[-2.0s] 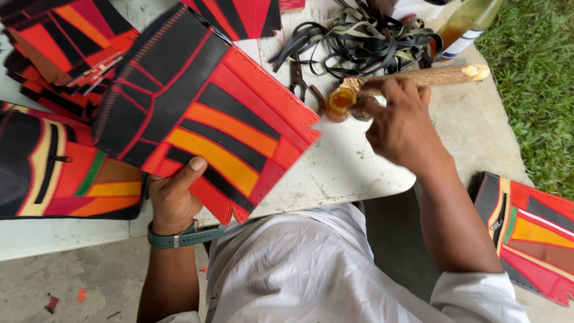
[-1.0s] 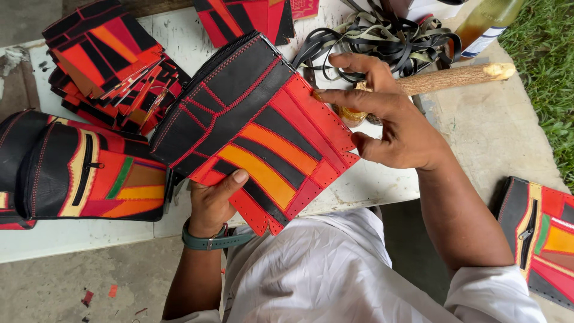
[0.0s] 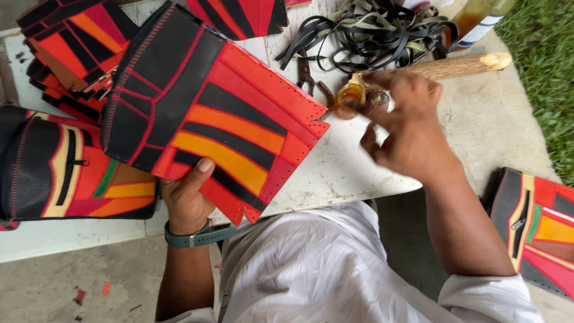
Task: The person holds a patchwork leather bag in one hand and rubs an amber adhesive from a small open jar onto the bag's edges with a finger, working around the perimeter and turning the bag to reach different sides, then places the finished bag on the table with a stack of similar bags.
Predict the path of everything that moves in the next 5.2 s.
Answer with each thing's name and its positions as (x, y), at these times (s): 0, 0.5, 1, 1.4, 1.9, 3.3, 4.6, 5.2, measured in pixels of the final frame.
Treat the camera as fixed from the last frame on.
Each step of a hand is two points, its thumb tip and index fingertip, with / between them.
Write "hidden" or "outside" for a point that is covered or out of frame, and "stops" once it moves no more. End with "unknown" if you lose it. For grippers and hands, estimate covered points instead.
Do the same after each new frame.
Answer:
red, black and orange patchwork leather bag: (213, 115) (207, 114) (210, 110) (218, 108) (218, 112) (215, 111) (212, 103) (231, 101)
left hand: (208, 162)/(186, 132) (221, 162)/(203, 143) (221, 163)/(200, 138) (223, 165)/(205, 142) (225, 168)/(208, 141) (220, 160)/(203, 137) (219, 149)/(197, 125) (230, 147)/(213, 124)
right hand: (375, 129)/(350, 102) (372, 95)/(354, 96) (390, 153)/(370, 116) (369, 156)/(347, 110) (372, 152)/(340, 113) (379, 121)/(363, 99) (373, 130)/(368, 108) (356, 164)/(338, 110)

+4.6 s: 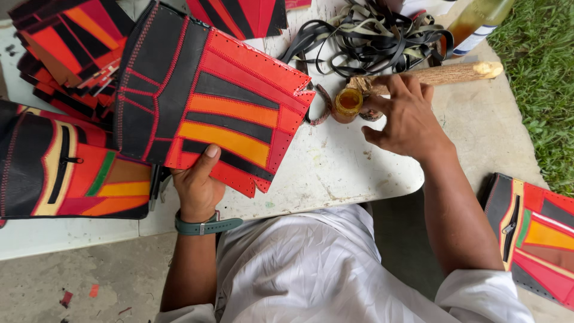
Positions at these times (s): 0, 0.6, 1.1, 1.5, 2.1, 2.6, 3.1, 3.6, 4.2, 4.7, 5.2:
red, black and orange patchwork leather bag: (210, 102) (229, 102) (227, 96) (227, 94) (231, 99) (205, 96) (255, 120) (268, 153) (286, 125) (302, 110) (327, 92)
left hand: (215, 149)/(193, 124) (227, 147)/(210, 124) (226, 145)/(209, 120) (227, 141)/(210, 116) (219, 145)/(206, 114) (194, 140)/(172, 102) (237, 127)/(236, 103) (265, 130)/(268, 117) (250, 124)/(260, 96) (247, 101)/(283, 71) (192, 131)/(277, 99)
right hand: (369, 134)/(365, 112) (352, 167)/(335, 113) (341, 179)/(314, 137) (336, 164)/(311, 123) (364, 133)/(358, 111) (353, 127)/(349, 99) (364, 135)/(363, 113) (349, 136)/(324, 75) (394, 86)/outside (333, 86)/outside (363, 67)/(349, 27)

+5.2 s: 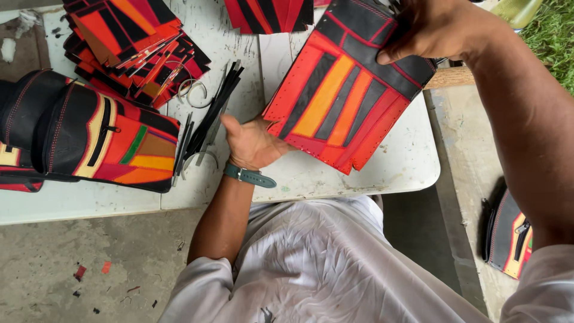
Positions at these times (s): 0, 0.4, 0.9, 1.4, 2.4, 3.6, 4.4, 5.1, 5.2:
red, black and orange patchwork leather bag: (348, 85) (352, 87) (291, 93) (296, 111) (295, 105) (294, 98) (288, 92) (294, 86) (296, 87)
left hand: (218, 112)/(299, 89) (299, 119)/(286, 81) (255, 131)/(258, 118) (262, 144)/(265, 126) (258, 140)/(259, 127) (260, 132)/(262, 129) (255, 129)/(254, 127) (260, 124)/(260, 122) (262, 128)/(263, 125)
right hand: (384, 64)/(373, 25) (386, 64)/(377, 17) (390, 137)/(394, 78) (372, 121)/(377, 63) (371, 127)/(367, 94) (346, 130)/(342, 76) (361, 133)/(358, 105) (348, 146)/(353, 92) (334, 168)/(331, 100)

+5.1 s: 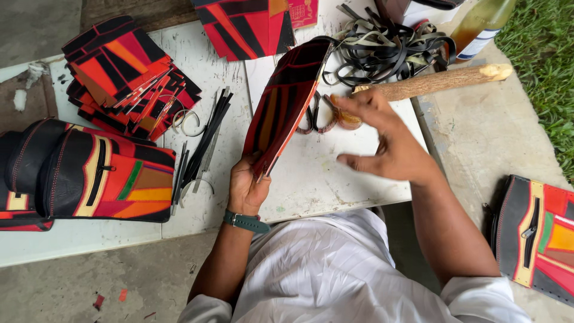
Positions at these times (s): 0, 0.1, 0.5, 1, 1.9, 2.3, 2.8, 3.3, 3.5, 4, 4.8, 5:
red, black and orange patchwork leather bag: (285, 104) (288, 105) (290, 101) (292, 100) (296, 96) (304, 85) (302, 92) (303, 89) (302, 88) (303, 97) (301, 90) (298, 90)
left hand: (256, 144)/(256, 142) (258, 148)/(259, 144) (262, 142)/(263, 138) (263, 141)/(263, 140) (264, 143)/(268, 134) (273, 135)/(276, 132) (271, 139)/(273, 135) (274, 136)/(279, 134) (272, 135)/(275, 135) (273, 141)/(274, 138) (273, 140)/(271, 139) (272, 139)/(268, 138)
right hand: (340, 161)/(338, 109) (328, 184)/(317, 119) (315, 189)/(289, 144) (320, 192)/(287, 171) (367, 155)/(363, 123) (323, 198)/(310, 141) (340, 141)/(325, 113) (330, 175)/(302, 145) (326, 186)/(295, 170) (348, 126)/(332, 90) (324, 184)/(311, 174) (361, 129)/(360, 110)

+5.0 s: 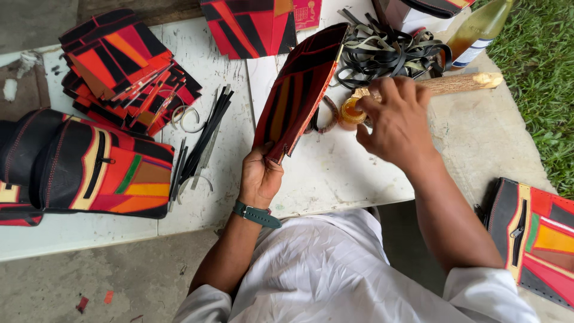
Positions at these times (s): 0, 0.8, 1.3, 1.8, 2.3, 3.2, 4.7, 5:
red, black and orange patchwork leather bag: (298, 90) (304, 92) (303, 98) (301, 109) (284, 101) (299, 110) (302, 91) (301, 97)
left hand: (271, 138)/(266, 137) (275, 137)/(272, 138) (268, 143)/(271, 139) (270, 143)/(267, 145) (253, 142)/(261, 132) (262, 146)/(266, 138) (267, 133)/(268, 132) (266, 135)/(270, 131)
right hand: (359, 130)/(359, 111) (330, 178)/(322, 128) (341, 147)/(318, 129) (373, 94)/(360, 64) (363, 138)/(356, 108) (382, 140)/(383, 69) (323, 186)/(294, 168) (333, 166)/(306, 137)

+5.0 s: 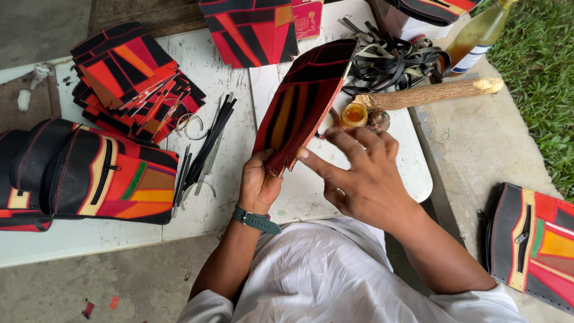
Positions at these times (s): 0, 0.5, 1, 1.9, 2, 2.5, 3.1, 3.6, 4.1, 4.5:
red, black and orange patchwork leather bag: (303, 104) (300, 121) (309, 105) (312, 119) (318, 115) (327, 148) (258, 108) (276, 115) (276, 107) (286, 109)
left hand: (269, 142)/(272, 137) (266, 155)/(271, 142) (274, 140)/(274, 141) (266, 156)/(246, 130) (261, 178)/(253, 137) (287, 192)/(280, 156) (240, 162)/(215, 123) (252, 160)/(236, 132) (251, 158)/(233, 126) (257, 153)/(252, 148)
right hand: (334, 172)/(306, 144) (368, 115)/(377, 58) (354, 140)/(341, 110) (356, 128)/(356, 89) (355, 130)/(354, 92) (399, 124)/(382, 68) (373, 147)/(379, 95) (346, 144)/(353, 121) (351, 138)/(355, 118) (368, 156)/(366, 115)

